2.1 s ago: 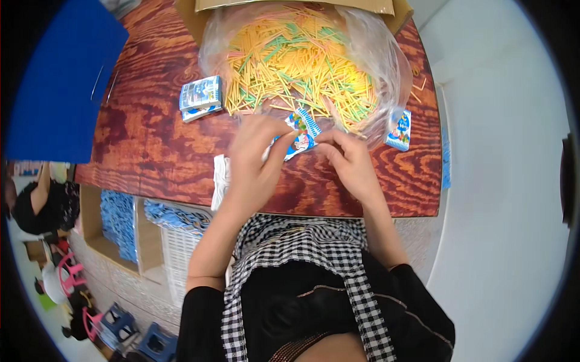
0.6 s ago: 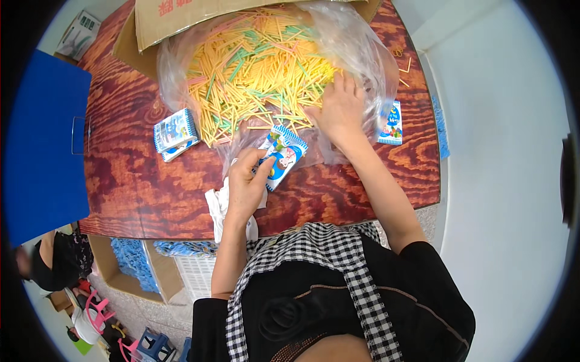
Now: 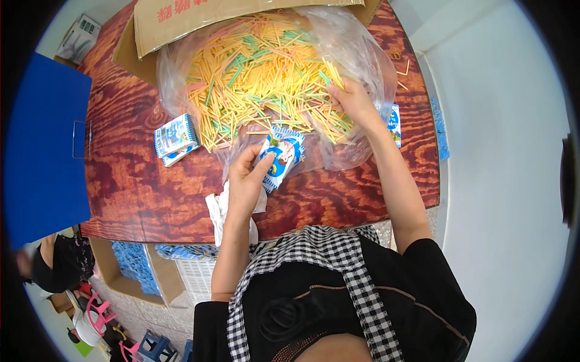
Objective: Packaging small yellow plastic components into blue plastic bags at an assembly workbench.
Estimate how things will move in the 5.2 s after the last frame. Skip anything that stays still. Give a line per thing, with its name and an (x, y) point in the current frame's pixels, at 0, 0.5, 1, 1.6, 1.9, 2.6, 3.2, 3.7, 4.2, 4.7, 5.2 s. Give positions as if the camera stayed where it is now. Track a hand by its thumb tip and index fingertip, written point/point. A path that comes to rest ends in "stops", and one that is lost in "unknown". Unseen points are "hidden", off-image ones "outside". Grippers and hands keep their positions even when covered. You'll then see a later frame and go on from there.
blue printed plastic bag: (280, 156) (280, 123) (341, 123) (282, 125) (280, 129) (276, 161) (264, 165) (255, 165) (257, 165) (266, 170) (285, 166)
bunch of yellow plastic sticks: (333, 77) (337, 76) (327, 95) (313, 125) (315, 127) (314, 136) (308, 149) (307, 152) (305, 154) (307, 154) (303, 131)
left hand: (272, 155)/(274, 152) (274, 126)/(279, 122) (327, 120)/(327, 116) (280, 126)/(288, 115) (277, 134)/(286, 127) (266, 165)/(265, 158) (252, 168)/(256, 163) (242, 166)/(248, 161) (245, 165)/(250, 160) (250, 171)/(254, 166) (274, 168)/(277, 164)
right hand: (327, 89)/(328, 92) (332, 82)/(332, 83) (312, 113)/(305, 109) (297, 124)/(297, 121) (300, 128)/(300, 126) (301, 143)/(299, 142) (296, 155)/(290, 156) (294, 157)/(289, 159) (290, 160)/(286, 160) (295, 156)/(291, 158) (308, 112)/(293, 125)

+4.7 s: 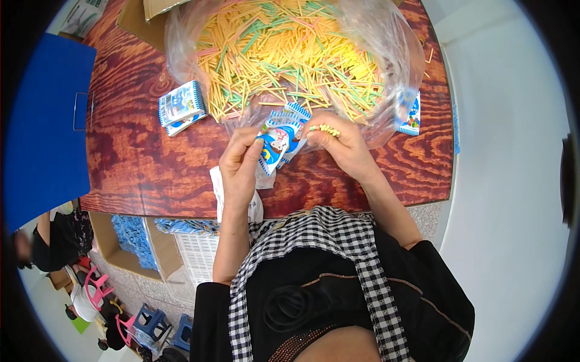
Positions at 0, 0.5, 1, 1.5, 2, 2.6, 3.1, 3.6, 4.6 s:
blue printed plastic bag: (276, 145) (297, 142) (300, 141) (285, 151) (271, 159) (231, 151) (187, 127) stops
blue printed plastic bag: (297, 122) (297, 122) (297, 122) (297, 122) (297, 122) (297, 122) (297, 122) (290, 133) (283, 142)
bunch of yellow plastic sticks: (324, 130) (323, 105) (310, 117) hidden hidden hidden hidden hidden hidden
left hand: (261, 144)/(265, 139) (285, 143)/(289, 139) (285, 143)/(287, 132) (285, 151)/(282, 141) (278, 157)/(275, 137) (222, 142)/(224, 133) (171, 119)/(158, 113) (272, 135)/(263, 130) (271, 139)/(269, 143)
right hand: (311, 132)/(306, 133) (330, 85)/(312, 97) (311, 110)/(289, 104) (293, 144)/(294, 137) (282, 145)/(272, 136) (255, 139)/(256, 132) (321, 121)/(319, 113) (356, 98)/(352, 86) (282, 126)/(295, 121)

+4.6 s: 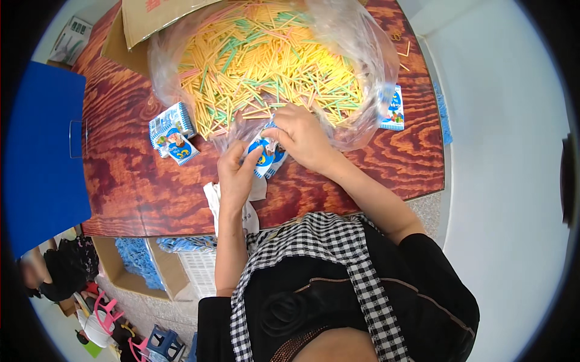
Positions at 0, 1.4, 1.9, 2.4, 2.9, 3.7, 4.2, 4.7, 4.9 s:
blue printed plastic bag: (267, 152) (269, 173) (258, 166) (255, 161) (250, 125) (283, 90) (286, 93) (336, 94) (277, 89)
bunch of yellow and green plastic sticks: hidden hidden (336, 66) (337, 63) (330, 53) (318, 80) (332, 70) (317, 133) (323, 90)
left hand: (258, 150)/(257, 155) (257, 173)/(252, 173) (253, 170)/(251, 170) (251, 164)/(251, 158) (252, 135)/(260, 129) (287, 92)/(296, 85) (290, 100)/(295, 91) (313, 96)/(317, 93) (278, 99)/(289, 92)
right hand: (267, 137)/(279, 131) (282, 157)/(282, 148) (337, 90)/(332, 81) (333, 73)/(330, 67) (333, 61)/(331, 61) (304, 81)/(303, 73) (322, 73)/(316, 69) (304, 110)/(301, 103) (313, 88)/(308, 88)

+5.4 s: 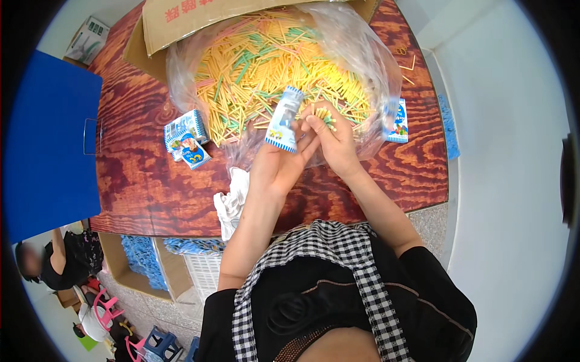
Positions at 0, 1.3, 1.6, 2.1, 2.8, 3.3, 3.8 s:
blue printed plastic bag: (285, 119) (264, 163) (258, 160) (265, 168) (264, 167) (281, 169) (288, 172)
bunch of yellow and green plastic sticks: (323, 117) (318, 149) (317, 149) (317, 150) (329, 117) (292, 119) (298, 134)
left hand: (283, 124)/(294, 124) (253, 161)/(256, 158) (250, 160)/(254, 157) (254, 167)/(254, 161) (256, 166)/(258, 164) (271, 171)/(270, 165) (278, 172)/(277, 166)
right hand: (310, 117)/(305, 114) (300, 151)/(294, 153) (299, 152)/(293, 154) (297, 153)/(291, 155) (314, 120)/(305, 130) (289, 106)/(275, 121) (289, 128)/(274, 134)

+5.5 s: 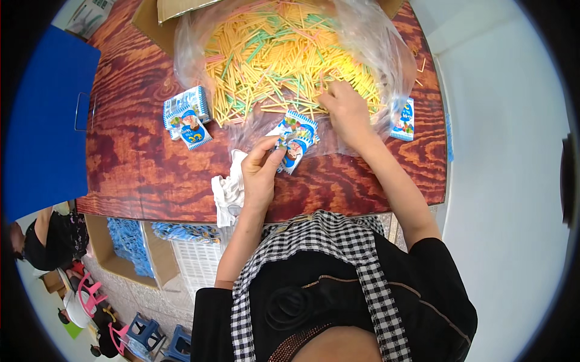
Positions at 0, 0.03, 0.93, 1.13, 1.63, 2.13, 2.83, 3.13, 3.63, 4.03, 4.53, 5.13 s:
blue printed plastic bag: (291, 152) (290, 152) (294, 152) (294, 154) (251, 170) (207, 157) (200, 137) stops
blue printed plastic bag: (300, 129) (300, 129) (300, 129) (300, 129) (300, 129) (300, 129) (303, 134) (301, 137) (294, 131) (289, 129) (310, 106) (319, 105)
green plastic stick: (325, 86) (325, 86) (314, 119) (289, 137) hidden hidden hidden hidden hidden hidden hidden hidden
bunch of yellow plastic sticks: hidden hidden hidden hidden hidden hidden hidden (360, 87) (366, 86) (355, 87) (356, 71) (334, 99)
left hand: (282, 151)/(282, 139) (281, 151)/(281, 139) (282, 154)/(279, 139) (283, 155)/(280, 139) (253, 174)/(252, 159) (198, 156)/(199, 151) (287, 143)/(274, 131) (275, 137)/(266, 135) (269, 138)/(266, 136) (261, 135)/(259, 141) (285, 112)/(294, 100) (302, 108)/(315, 101)
right hand: (327, 105)/(321, 99) (329, 103)/(324, 98) (310, 124)/(322, 109) (299, 131)/(303, 121) (259, 170)/(248, 162) (233, 161)/(233, 152) (350, 114)/(353, 89) (343, 113)/(346, 102) (357, 99)/(359, 97) (349, 87)/(345, 94) (348, 72)/(337, 72) (319, 97)/(319, 96)

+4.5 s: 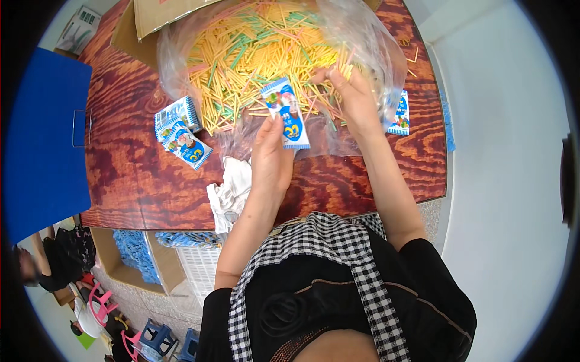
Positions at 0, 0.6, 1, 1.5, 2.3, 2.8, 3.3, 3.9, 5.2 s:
blue printed plastic bag: (286, 114) (300, 111) (267, 108) (285, 117) (259, 161) (265, 173) (259, 171) (261, 174) (275, 166)
bunch of yellow plastic sticks: (343, 69) (322, 100) (330, 101) (316, 118) (314, 138) (314, 137) (312, 142) (313, 140) (306, 131)
left hand: (273, 117)/(282, 103) (292, 111)/(304, 102) (259, 111)/(271, 100) (277, 115)/(288, 113) (248, 149)/(259, 143) (257, 159)/(260, 158) (251, 158)/(260, 165) (251, 164)/(258, 162) (267, 158)/(273, 157)
right hand: (334, 70)/(324, 71) (307, 99)/(306, 97) (324, 92)/(319, 97) (299, 115)/(301, 104) (292, 138)/(283, 141) (294, 138)/(285, 141) (290, 143)/(283, 147) (292, 141)/(284, 145) (301, 114)/(288, 129)

